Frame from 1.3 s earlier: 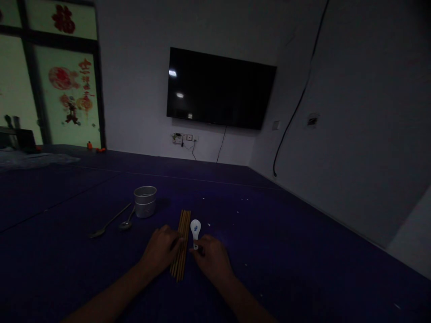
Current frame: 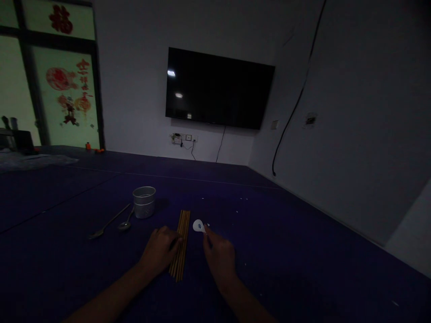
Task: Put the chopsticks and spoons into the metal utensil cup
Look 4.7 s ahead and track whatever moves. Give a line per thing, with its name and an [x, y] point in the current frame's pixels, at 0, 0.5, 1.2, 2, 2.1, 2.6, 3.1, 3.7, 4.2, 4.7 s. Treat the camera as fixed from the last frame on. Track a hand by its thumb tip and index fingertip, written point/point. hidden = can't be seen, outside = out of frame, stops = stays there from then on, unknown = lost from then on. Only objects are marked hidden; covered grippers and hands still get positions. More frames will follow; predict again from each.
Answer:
white ceramic soup spoon: [201, 227] [199, 227] [193, 233] stops
left hand: [180, 239]/[181, 243] [181, 240]/[182, 244] [180, 239]/[181, 244] [182, 242]/[182, 240] [181, 242]/[181, 239] [181, 242]/[182, 239] [162, 225]/[158, 234] [136, 219]/[124, 223] [124, 219]/[122, 226] [124, 213]/[121, 222]
right hand: [207, 235]/[201, 228] [204, 243]/[195, 236] [191, 252]/[188, 254] [192, 251]/[187, 247] [191, 252]/[185, 246] [192, 254]/[186, 247] [190, 254]/[183, 245] [188, 254]/[181, 247] stops

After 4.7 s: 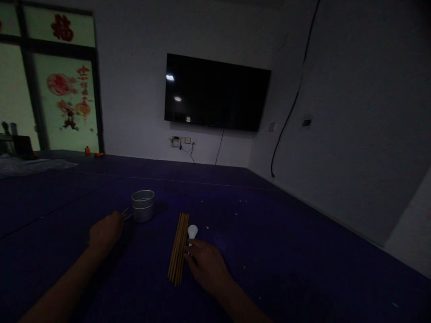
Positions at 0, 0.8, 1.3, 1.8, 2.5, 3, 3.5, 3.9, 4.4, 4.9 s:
shorter metal spoon: [127, 217] [125, 219] hidden hidden [186, 231] [202, 236] [203, 240] stops
long thin metal spoon: [123, 212] [123, 212] [123, 212] [123, 212] [123, 212] [123, 212] [123, 212] [123, 212] [115, 220] [113, 219]
left hand: [123, 217]/[119, 226] [119, 223]/[118, 229] [117, 222]/[117, 225] [158, 221]/[157, 223] [175, 240]/[182, 235] [170, 234]/[175, 234] [171, 235]/[175, 236] [131, 209]/[126, 214] [117, 223]/[110, 232] [108, 226]/[110, 232]
right hand: [187, 256]/[179, 254] [187, 256]/[179, 255] [187, 257]/[179, 255] [193, 242]/[192, 226] [194, 251]/[187, 243] [205, 248]/[200, 247] [209, 250]/[201, 251] stops

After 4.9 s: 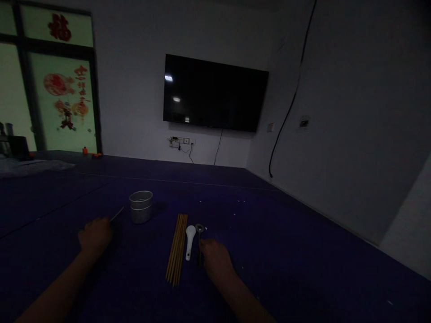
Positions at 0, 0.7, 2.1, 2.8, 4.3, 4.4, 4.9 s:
long thin metal spoon: [111, 220] [180, 239] [206, 232] [208, 239] stops
left hand: [106, 227]/[108, 233] [163, 237]/[174, 233] [176, 251]/[186, 247] [181, 246]/[169, 261] [182, 255]/[186, 237] [182, 256]/[186, 237] [179, 246]/[181, 231]
right hand: [208, 251]/[199, 252] [206, 239]/[197, 222] [205, 240]/[199, 247] [214, 247]/[210, 252] [211, 248]/[207, 253] [211, 248]/[207, 254] [209, 246]/[206, 250]

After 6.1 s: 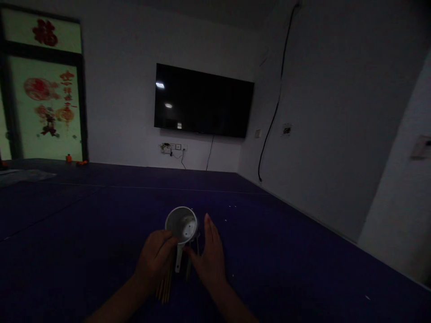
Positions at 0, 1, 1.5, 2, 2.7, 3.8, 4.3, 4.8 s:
metal utensil cup: [182, 226] [202, 229] [213, 231] stops
bunch of wooden chopsticks: [160, 287] [160, 287] [160, 287] [160, 287] [161, 260] [158, 256] stops
left hand: [171, 246]/[177, 241] [165, 244]/[160, 259] [164, 247]/[161, 260] [165, 253]/[161, 264] [165, 254]/[159, 267] [162, 255]/[157, 264] [160, 256]/[157, 264] [159, 256]/[156, 261]

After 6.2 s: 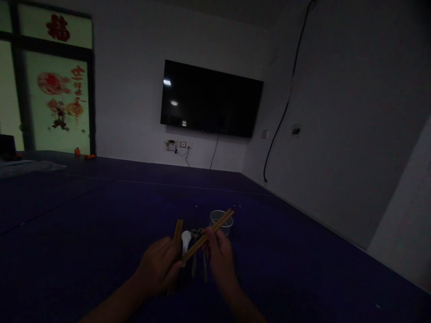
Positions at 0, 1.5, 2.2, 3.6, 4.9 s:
bunch of wooden chopsticks: [207, 236] [238, 215] stops
bunch of wooden chopsticks: [177, 236] [177, 236] [177, 236] [173, 256] [168, 256]
left hand: [179, 259]/[179, 260] [177, 242]/[177, 250] [177, 241]/[175, 253] [176, 252]/[166, 267] [170, 254]/[164, 265]
right hand: [211, 227]/[203, 235] [235, 216]/[232, 222] [240, 217]/[237, 220] [190, 249]/[189, 261] [190, 250]/[189, 262]

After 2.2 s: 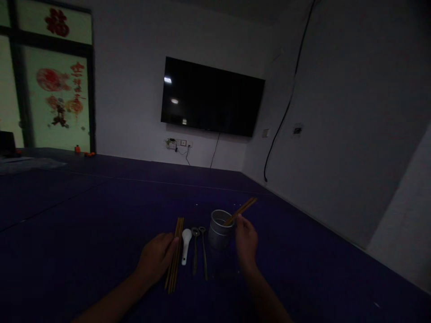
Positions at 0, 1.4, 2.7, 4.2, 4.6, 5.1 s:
left hand: [178, 239]/[175, 251] [176, 250]/[166, 264] [171, 252]/[164, 262] [168, 251]/[164, 258] stops
right hand: [241, 216]/[237, 219] [190, 246]/[189, 258] stops

